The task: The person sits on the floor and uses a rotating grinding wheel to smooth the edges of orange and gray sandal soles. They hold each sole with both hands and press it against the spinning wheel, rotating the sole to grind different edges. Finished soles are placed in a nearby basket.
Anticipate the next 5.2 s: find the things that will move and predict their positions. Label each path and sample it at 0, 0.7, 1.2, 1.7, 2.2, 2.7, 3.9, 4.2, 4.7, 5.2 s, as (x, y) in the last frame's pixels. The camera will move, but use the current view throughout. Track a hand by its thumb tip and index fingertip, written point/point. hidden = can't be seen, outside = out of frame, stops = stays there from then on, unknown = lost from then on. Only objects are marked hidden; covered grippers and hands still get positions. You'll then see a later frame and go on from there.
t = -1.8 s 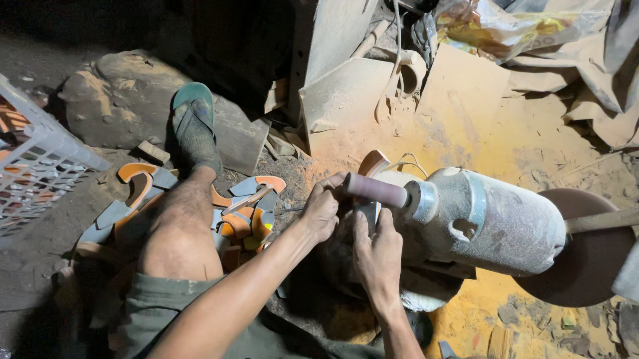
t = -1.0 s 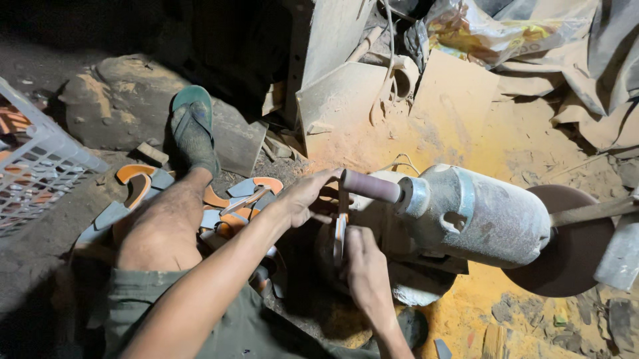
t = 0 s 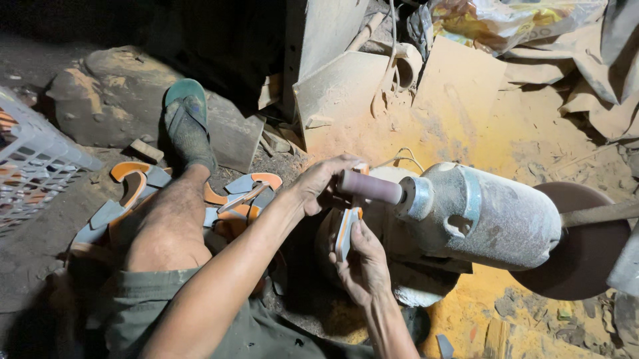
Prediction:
curved orange and gray sole piece: (351, 209) (354, 206) (355, 199) (349, 216) (353, 230) (355, 209) (347, 230) (347, 229) (338, 215) (372, 180)
left hand: (356, 159)/(365, 167) (343, 154)/(352, 155) (343, 145)/(353, 144) (347, 161)/(358, 170) (349, 180)/(365, 200) (347, 159)/(358, 169) (348, 196)/(359, 192) (344, 205)/(357, 202) (333, 192)/(345, 182) (348, 185)/(358, 179)
right hand: (360, 224)/(345, 223) (365, 213)/(357, 214) (366, 206)/(354, 207) (351, 225)/(341, 217) (351, 242)/(341, 236) (365, 218)/(346, 212) (354, 215)/(341, 227) (358, 215)/(335, 228) (321, 232)/(323, 240) (338, 205)/(338, 215)

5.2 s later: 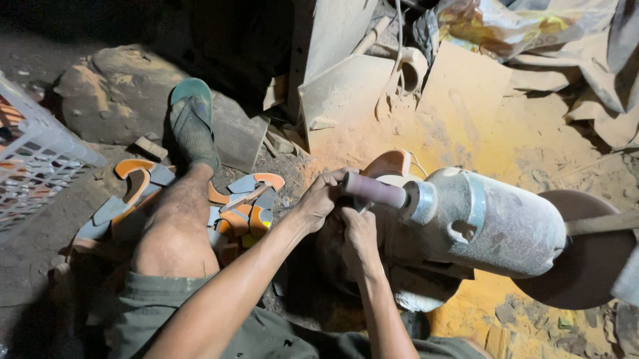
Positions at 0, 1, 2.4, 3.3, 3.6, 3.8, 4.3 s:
curved orange and gray sole piece: (377, 182) (373, 187) (364, 181) (348, 222) (351, 220) (356, 221) (365, 203)
left hand: (354, 188)/(363, 182) (353, 192)/(360, 190) (357, 192)/(364, 191) (321, 192)/(323, 196) (331, 195)/(340, 173) (353, 190)/(362, 180) (364, 178)/(371, 171)
right hand: (343, 207)/(342, 217) (338, 215)/(337, 220) (356, 217)/(360, 223) (377, 230)/(357, 232) (358, 231)/(342, 224) (337, 227)/(340, 240) (343, 211)/(347, 226)

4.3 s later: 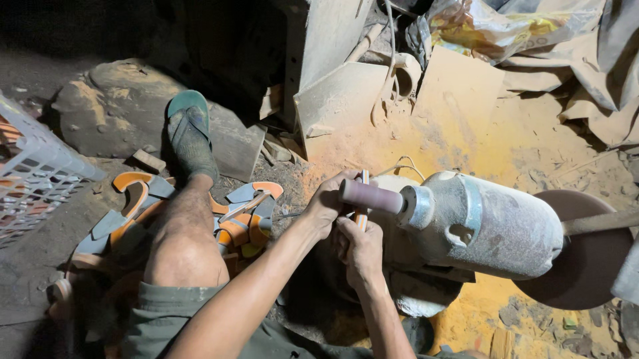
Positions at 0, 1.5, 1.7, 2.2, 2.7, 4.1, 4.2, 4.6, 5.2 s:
curved orange and gray sole piece: (362, 211) (359, 225) (362, 217) (363, 210) (362, 236) (361, 241) (358, 241) (361, 217) (356, 233)
left hand: (361, 186)/(368, 179) (354, 205)/(362, 199) (355, 191)/(365, 185) (356, 181)/(366, 175) (360, 214)/(371, 216) (356, 224)/(367, 219) (355, 219)/(367, 215) (344, 180)/(354, 182) (351, 206)/(358, 194)
right hand: (341, 220)/(345, 234) (338, 235)/(340, 248) (342, 226)/(343, 236) (342, 219)/(345, 234) (340, 247)/(345, 263) (342, 267)/(348, 280) (335, 262)/(338, 278) (343, 218)/(343, 228) (340, 234)/(343, 250)

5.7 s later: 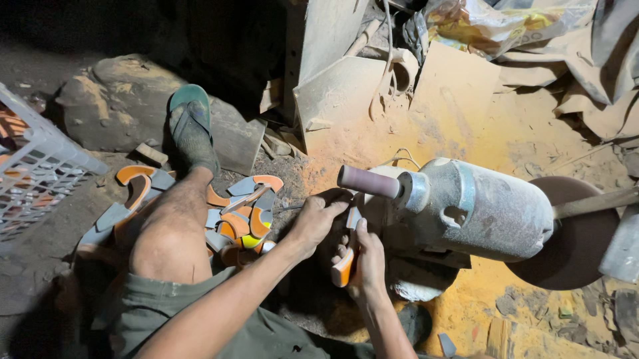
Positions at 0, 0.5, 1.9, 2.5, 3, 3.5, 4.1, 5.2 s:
curved orange and gray sole piece: (348, 242) (349, 223) (351, 238) (355, 240) (362, 201) (360, 235) (353, 246) (344, 231)
left hand: (346, 204)/(352, 208) (351, 189)/(359, 192) (356, 205)/(365, 204) (352, 203)/(360, 216) (354, 180)/(360, 185) (354, 204)/(362, 211) (353, 207)/(359, 222) (350, 204)/(358, 197)
right hand: (364, 221)/(354, 233) (360, 209)/(351, 220) (369, 220)/(354, 231) (370, 216)/(357, 226) (372, 199)/(364, 202) (373, 214)/(363, 228) (361, 229)/(344, 239) (355, 219)/(340, 238)

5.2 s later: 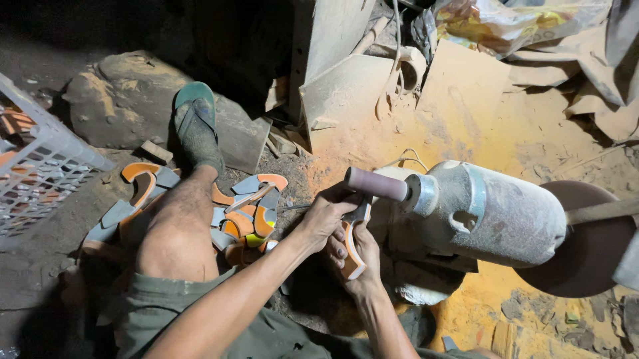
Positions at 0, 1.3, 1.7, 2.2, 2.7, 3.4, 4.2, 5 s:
curved orange and gray sole piece: (352, 236) outside stops
curved orange and gray sole piece: hidden hidden (327, 248) (350, 226) (356, 217) (356, 216) (366, 175) (357, 212)
left hand: (356, 202)/(365, 195) (280, 258)/(284, 251) (315, 248)/(329, 235) (351, 207)/(360, 207) (359, 198)/(371, 190) (356, 192)/(364, 188) (357, 149)/(364, 149) (356, 179)/(366, 182)
right hand: (361, 217)/(345, 236) (364, 330)/(372, 320) (326, 289)/(338, 256) (331, 243)/(334, 234) (338, 240)/(340, 232) (338, 237)/(339, 220) (353, 201)/(350, 211) (341, 230)/(342, 222)

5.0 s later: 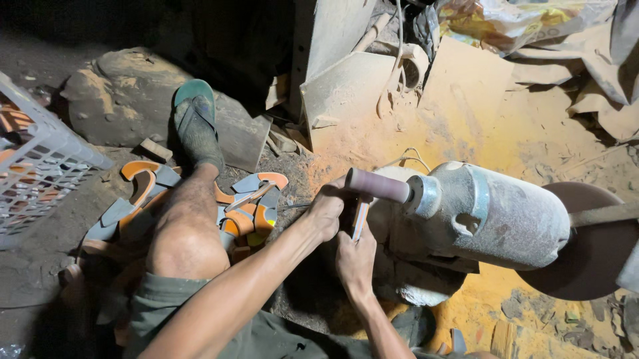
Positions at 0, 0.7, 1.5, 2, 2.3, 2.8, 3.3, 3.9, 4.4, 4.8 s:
curved orange and gray sole piece: (359, 214) (364, 227) (360, 210) (369, 171) (368, 177) (359, 218) (352, 227) (358, 203) (364, 169) (362, 193)
left hand: (358, 181)/(368, 184) (358, 208)/(369, 206) (357, 179)/(361, 175) (358, 147)/(361, 152) (359, 153)/(362, 160) (353, 195)/(360, 193) (359, 206)/(358, 210) (347, 170)/(356, 171) (354, 148)/(356, 153) (353, 161)/(353, 167)
right hand: (343, 233)/(344, 224) (331, 247)/(331, 241) (334, 232)/(331, 235) (350, 205)/(348, 216) (345, 213)/(340, 220) (324, 240)/(319, 246) (307, 235)/(305, 228) (333, 222)/(326, 221) (341, 197)/(335, 207) (336, 215)/(330, 218)

